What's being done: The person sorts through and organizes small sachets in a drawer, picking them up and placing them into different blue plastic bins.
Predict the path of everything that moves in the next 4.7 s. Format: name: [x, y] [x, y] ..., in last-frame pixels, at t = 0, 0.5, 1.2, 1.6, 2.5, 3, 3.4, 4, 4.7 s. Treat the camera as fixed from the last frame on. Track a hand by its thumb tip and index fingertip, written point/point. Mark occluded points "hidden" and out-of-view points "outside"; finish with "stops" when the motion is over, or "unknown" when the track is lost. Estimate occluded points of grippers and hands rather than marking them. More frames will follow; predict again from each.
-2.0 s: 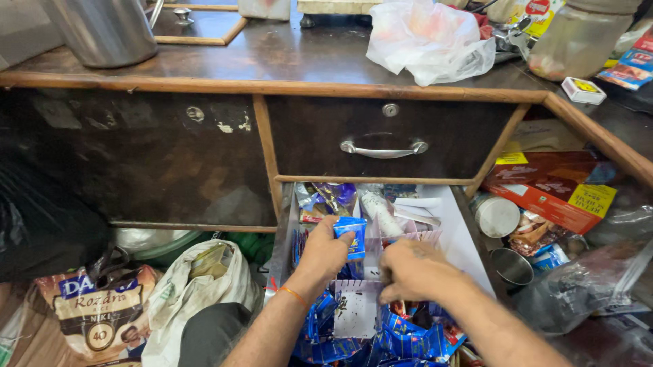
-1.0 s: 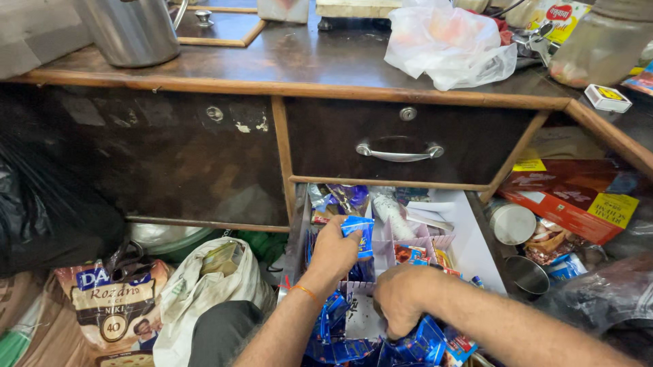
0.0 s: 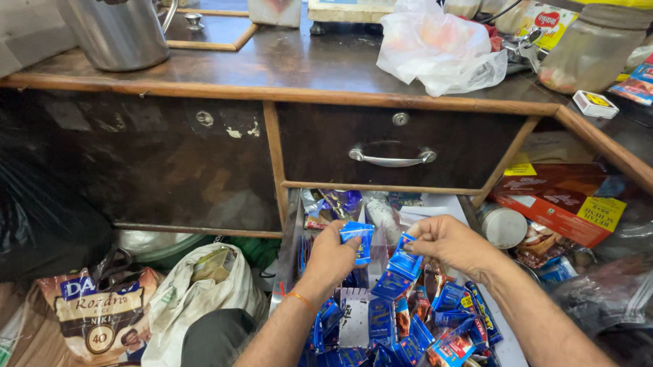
stack of blue sachets: [357, 242] [364, 245] [366, 249] [365, 247] [366, 246] [358, 236] [366, 237] [375, 230] [362, 223]
pair of blue sachets: [399, 271] [387, 250] [387, 257] [384, 257] [384, 257] [383, 237] [375, 237] hidden hidden
left hand: [359, 236]/[357, 228] [376, 236]/[378, 237] [381, 249]/[383, 247] [378, 248]/[379, 241] [375, 269]/[373, 246] [366, 231]/[367, 226] [354, 222]/[362, 223] [376, 238]/[368, 222] [380, 228]/[348, 201]
right hand: [406, 248]/[405, 251] [401, 234]/[398, 232] [391, 249]/[389, 250] [390, 249]/[388, 246] [388, 268]/[388, 261] [398, 232]/[391, 230] [378, 235]/[383, 236] [378, 238]/[371, 242] [373, 235]/[377, 236]

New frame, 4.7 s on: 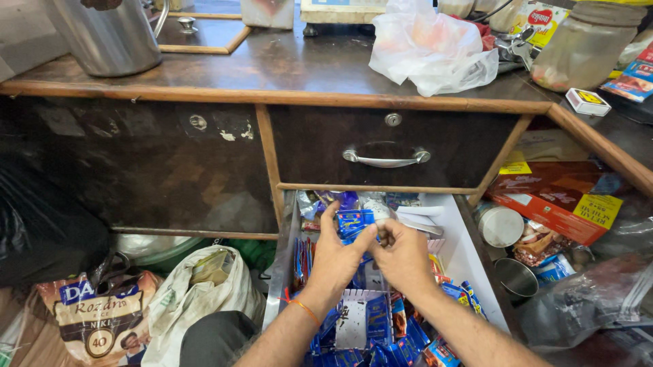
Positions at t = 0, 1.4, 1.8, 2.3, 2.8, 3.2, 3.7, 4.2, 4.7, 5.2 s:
stack of blue sachets: [354, 225] [331, 251] [330, 250] [337, 251] [338, 257] [338, 257] [339, 259] [340, 254] [344, 247] [351, 245]
single blue sachet: [377, 318] hidden hidden [370, 255] [360, 254] [361, 250] hidden hidden hidden hidden
pair of blue sachets: hidden hidden hidden hidden hidden hidden hidden [439, 298] [431, 286] [375, 259]
left hand: [371, 230]/[339, 203] [335, 216]/[342, 224] [331, 211]/[340, 222] [339, 217]/[344, 227] [346, 223]/[345, 228] [345, 223]/[344, 229] [344, 225]/[345, 231] [353, 232]/[350, 231] [362, 239]/[363, 231] [371, 255]/[372, 243]
right hand: [365, 237]/[369, 238] [370, 341]/[379, 338] [404, 340]/[384, 336] [377, 254]/[371, 246] [368, 263]/[361, 240] [364, 258]/[369, 248] [354, 268]/[361, 272] [431, 263]/[424, 258] [441, 269]/[423, 258] [402, 234]/[397, 232]

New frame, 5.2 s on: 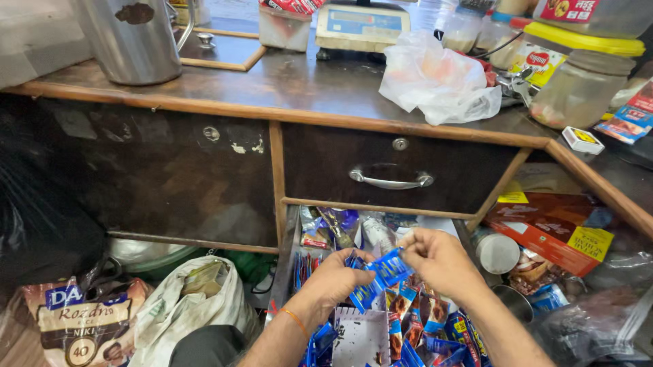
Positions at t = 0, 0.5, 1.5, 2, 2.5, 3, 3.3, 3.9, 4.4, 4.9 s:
stack of blue sachets: [355, 264] [364, 271] [364, 268] [362, 265] [363, 270] [351, 259] [345, 256] [359, 265] [357, 267] [365, 278]
pair of blue sachets: [379, 279] [385, 300] [384, 292] [383, 288] [385, 290] [396, 263] [381, 262] [372, 267] hidden hidden
left hand: [375, 275]/[375, 263] [379, 289]/[384, 263] [384, 277]/[384, 280] [381, 274]/[380, 278] [386, 285]/[382, 277] [371, 266]/[370, 259] [364, 252]/[368, 253] [366, 250]/[367, 257] [364, 238]/[374, 252] [376, 260]/[386, 262]
right hand: [405, 256]/[400, 254] [396, 285]/[386, 274] [387, 274]/[383, 275] [387, 269]/[386, 272] [390, 267]/[387, 269] [424, 236]/[419, 236] [398, 251]/[395, 241] [371, 267]/[370, 258] [357, 290]/[360, 242] [358, 318]/[366, 244]

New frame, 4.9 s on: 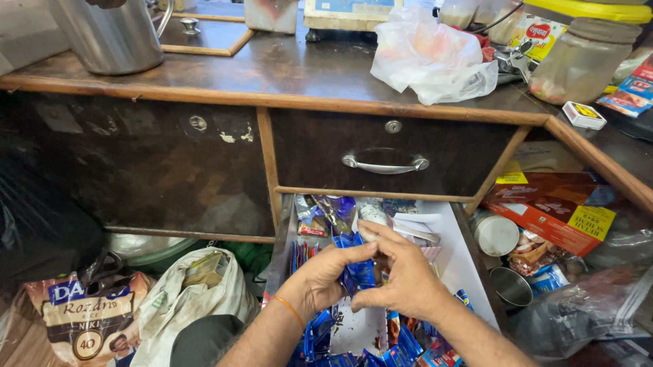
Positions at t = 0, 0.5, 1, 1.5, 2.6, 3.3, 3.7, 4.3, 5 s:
stack of blue sachets: [357, 265] [354, 270] [355, 270] [359, 269] [368, 268] [356, 264] [351, 258] [353, 258] [331, 268]
left hand: [368, 246]/[379, 248] [379, 250]/[383, 254] [376, 274]/[381, 262] [375, 271]/[380, 246] [371, 245]/[382, 248] [364, 238]/[370, 243] [348, 223]/[367, 234] [351, 229]/[378, 247] [321, 210]/[333, 218]
right hand: [350, 305]/[357, 231] [348, 315]/[362, 216] [349, 309]/[360, 218] [345, 296]/[353, 221] [357, 289]/[353, 234] [350, 280]/[366, 220] [349, 272]/[356, 236] [351, 262]/[360, 233] [344, 316]/[358, 304]

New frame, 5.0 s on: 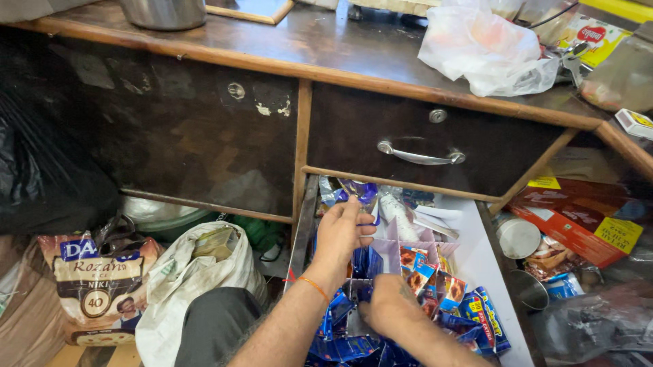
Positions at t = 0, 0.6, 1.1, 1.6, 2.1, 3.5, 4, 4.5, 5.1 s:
pair of blue sachets: hidden hidden hidden hidden hidden [418, 269] [408, 282] [409, 275] [408, 284]
left hand: [353, 198]/[363, 208] [358, 202]/[367, 213] [361, 280]/[373, 274] [357, 273]/[369, 271] [359, 281]/[364, 277] [408, 292]/[410, 281] [403, 282]/[400, 281] [409, 259]/[405, 263] [395, 295]/[398, 280]
right hand: [363, 308]/[378, 298] [351, 328]/[371, 301] [359, 302]/[371, 286] [355, 307]/[367, 283] [359, 311]/[364, 291] [431, 263]/[435, 257] [416, 275]/[411, 268] [412, 264]/[408, 269] [409, 303]/[406, 300]

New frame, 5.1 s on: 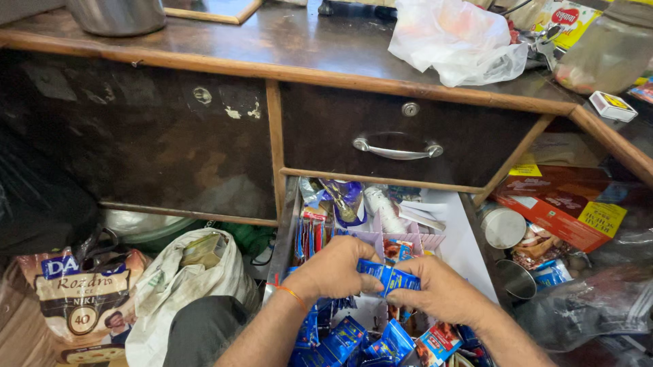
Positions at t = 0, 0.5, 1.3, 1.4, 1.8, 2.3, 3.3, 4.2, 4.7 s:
pair of blue sachets: [389, 278] [387, 255] [379, 242] [370, 238] [359, 234] [369, 251] [375, 259] [362, 244] [378, 276]
pair of blue sachets: [391, 344] [391, 344] [391, 344] [391, 344] [391, 346] [391, 325] [387, 304] [405, 290] [403, 305]
left hand: [375, 290]/[379, 275] [369, 250]/[367, 239] [383, 246]/[382, 240] [374, 242]/[376, 232] [376, 234]/[380, 240] [397, 265]/[397, 263] [401, 285]/[400, 274] [389, 254]/[382, 255] [397, 296]/[394, 292]
right hand: [390, 297]/[388, 294] [403, 274]/[398, 277] [392, 256]/[400, 250] [391, 281]/[397, 276] [397, 346]/[392, 323] [402, 282]/[398, 285] [398, 314]/[402, 303] [410, 287]/[400, 286] [405, 292]/[400, 297]

